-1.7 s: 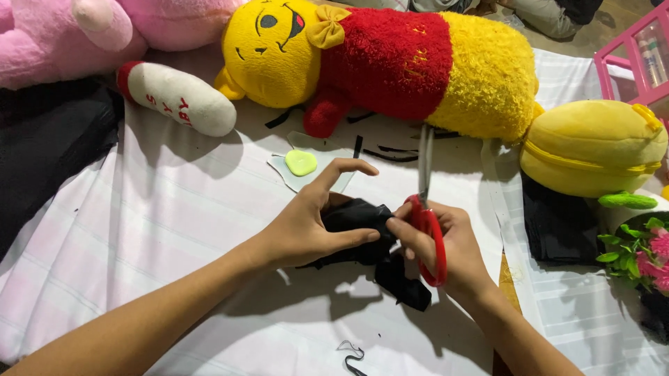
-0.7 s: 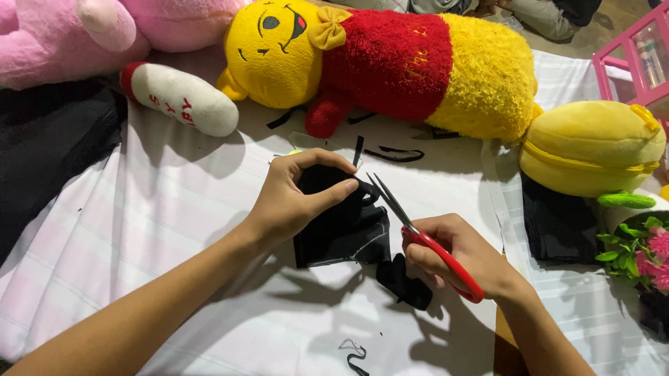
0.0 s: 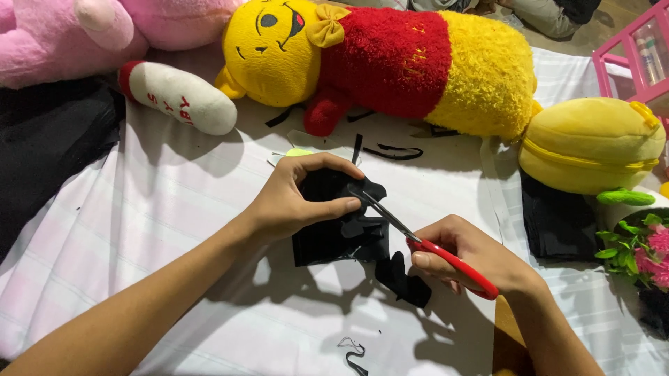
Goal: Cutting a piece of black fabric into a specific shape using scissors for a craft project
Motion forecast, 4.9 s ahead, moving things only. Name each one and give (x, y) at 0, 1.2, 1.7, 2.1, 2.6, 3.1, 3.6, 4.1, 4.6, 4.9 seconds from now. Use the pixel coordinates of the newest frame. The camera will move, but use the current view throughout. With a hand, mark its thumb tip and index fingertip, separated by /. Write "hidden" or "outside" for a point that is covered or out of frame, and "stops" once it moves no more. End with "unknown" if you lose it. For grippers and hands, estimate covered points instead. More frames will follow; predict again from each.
red-handled scissors: (417, 241) (413, 248) (413, 247) (412, 245) (411, 241) (413, 240) (409, 239) (409, 235) (421, 218) (416, 227)
black fabric piece: (341, 227) (342, 235) (340, 235) (342, 233) (341, 227) (343, 228) (341, 227) (344, 221) (341, 215) (340, 210)
left hand: (358, 206)/(361, 175) (365, 221)/(369, 183) (364, 221)/(370, 184) (364, 217)/(368, 178) (358, 195)/(367, 169) (362, 203)/(366, 167) (361, 201)/(365, 162) (355, 181)/(363, 152) (351, 175)/(350, 145) (344, 165)/(338, 131)
right hand: (405, 263)/(428, 280) (398, 271)/(433, 288) (398, 270)/(433, 287) (397, 266)/(433, 289) (396, 261)/(430, 289) (399, 258)/(432, 286) (395, 254)/(426, 286) (394, 246)/(419, 284) (407, 229)/(423, 264) (402, 235)/(423, 278)

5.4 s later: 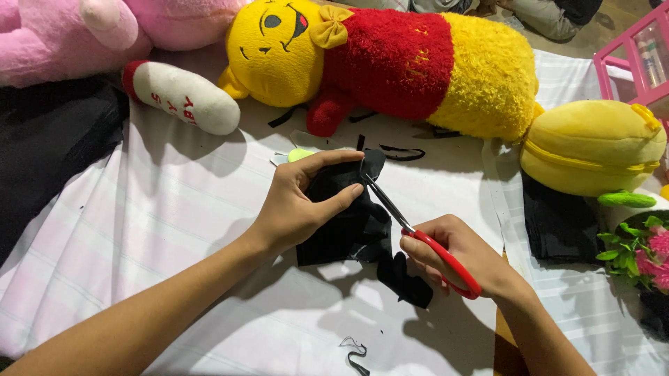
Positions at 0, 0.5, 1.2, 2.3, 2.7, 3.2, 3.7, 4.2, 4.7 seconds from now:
right hand: (397, 244)/(421, 277) (391, 247)/(421, 281) (386, 240)/(414, 277) (389, 242)/(412, 275) (386, 240)/(412, 275) (383, 238)/(411, 279) (383, 238)/(407, 275) stops

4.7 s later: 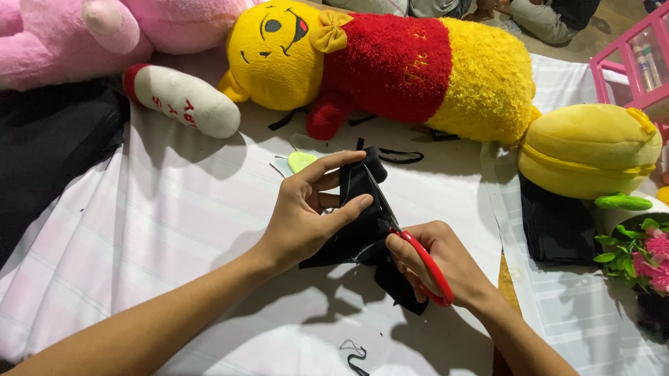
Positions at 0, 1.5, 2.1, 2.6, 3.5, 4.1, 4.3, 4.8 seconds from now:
red-handled scissors: (399, 231) (409, 235) (413, 247) (412, 254) (411, 257) (409, 256) (418, 239) (416, 232)
black fabric piece: (355, 229) (347, 229) (347, 237) (352, 242) (354, 245) (354, 245) (348, 232) (343, 221)
left hand: (368, 200)/(365, 154) (362, 202)/(372, 169) (349, 217)/(370, 186) (344, 226)/(367, 198) (344, 235)/(371, 206) (346, 238)/(372, 204) (351, 218)/(372, 169) (345, 184)/(333, 161)
right hand: (382, 236)/(402, 278) (394, 248)/(425, 286) (401, 264)/(438, 292) (401, 270)/(440, 294) (401, 274)/(438, 298) (397, 272)/(439, 298) (402, 248)/(436, 284) (408, 236)/(431, 285)

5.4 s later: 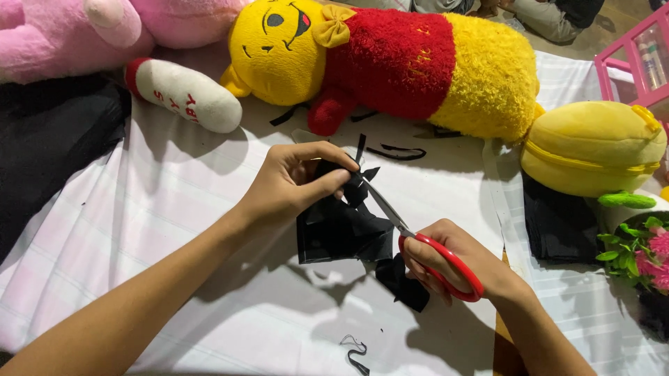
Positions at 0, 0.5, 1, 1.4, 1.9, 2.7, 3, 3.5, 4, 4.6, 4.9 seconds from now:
red-handled scissors: (407, 231) (405, 235) (407, 237) (406, 237) (407, 237) (404, 235) (406, 235) (406, 236) (405, 234) (413, 225) (434, 198)
black fabric piece: (343, 222) (342, 224) (344, 225) (344, 225) (345, 225) (343, 227) (344, 227) (345, 228) (345, 227) (341, 217) (357, 245)
left hand: (344, 176)/(355, 167) (354, 186)/(360, 167) (358, 195)/(362, 173) (357, 195)/(361, 171) (358, 196)/(362, 171) (360, 194)/(364, 168) (361, 195)/(367, 170) (365, 200)/(371, 174) (362, 193)/(370, 164) (349, 170)/(353, 153) (374, 233)/(379, 190)
right hand: (398, 239)/(423, 286) (400, 245)/(417, 289) (394, 247)/(421, 286) (392, 247)/(424, 286) (390, 248)/(424, 286) (391, 250)/(420, 283) (392, 249)/(419, 284) (390, 245)/(419, 284) (387, 245)/(419, 283) (403, 230)/(418, 276) (405, 201)/(391, 214)

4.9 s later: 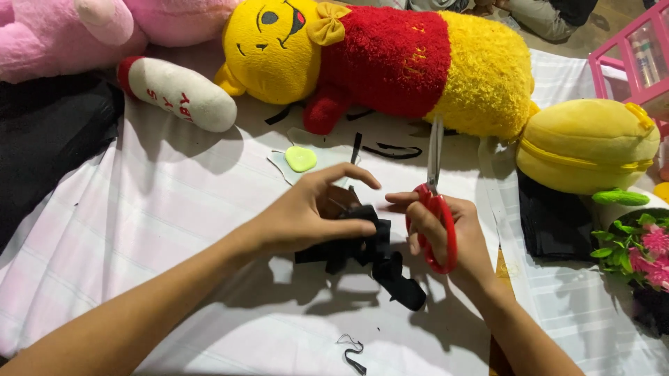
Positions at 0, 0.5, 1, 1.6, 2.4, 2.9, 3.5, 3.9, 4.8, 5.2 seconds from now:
red-handled scissors: (432, 195) (438, 195) (438, 193) (424, 198) (404, 224) (399, 226) stops
black fabric piece: (355, 243) (361, 223) (363, 210) (359, 209) (329, 203) (327, 203) (328, 203) (329, 207) stops
left hand: (372, 231)/(377, 188) (371, 246)/(378, 206) (349, 182)/(357, 182) (369, 217)/(378, 191) (352, 157)/(321, 156) (344, 157)/(316, 156) (352, 165)/(321, 157) (348, 167)/(315, 156) stops
right hand: (403, 199)/(389, 212) (395, 219)/(400, 217) (399, 219)/(400, 227) (388, 219)/(390, 228) (394, 239)/(404, 267) (383, 241)/(405, 271) (378, 241)/(403, 272) (373, 244)/(423, 262) stops

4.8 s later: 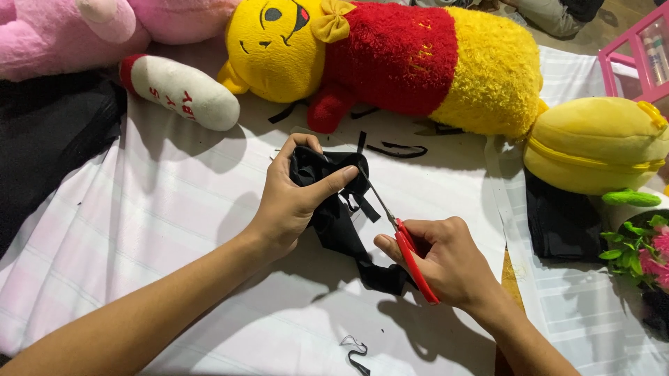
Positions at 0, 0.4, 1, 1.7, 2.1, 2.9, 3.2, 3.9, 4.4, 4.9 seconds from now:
red-handled scissors: (397, 225) (398, 224) (397, 223) (399, 223) (402, 223) (420, 202) (419, 204) (413, 222) (405, 228) (406, 233)
black fabric piece: (330, 209) (331, 210) (333, 211) (334, 210) (333, 210) (353, 227) (351, 224) (338, 209) (331, 214) (332, 216)
left hand: (352, 170)/(318, 157) (354, 171)/(321, 157) (355, 174)/(323, 159) (354, 171)/(325, 158) (351, 170)/(324, 156) (373, 195)/(377, 181) (353, 185)/(375, 185) (355, 174)/(347, 161) (364, 179)/(353, 159) (369, 183)/(358, 156)
right hand: (376, 241)/(422, 264) (377, 242)/(422, 266) (378, 239)/(423, 263) (379, 241)/(427, 261) (384, 237)/(424, 261) (387, 225)/(383, 225) (385, 228)/(383, 229) (403, 237)/(401, 266) (394, 245)/(403, 276) (399, 250)/(405, 280)

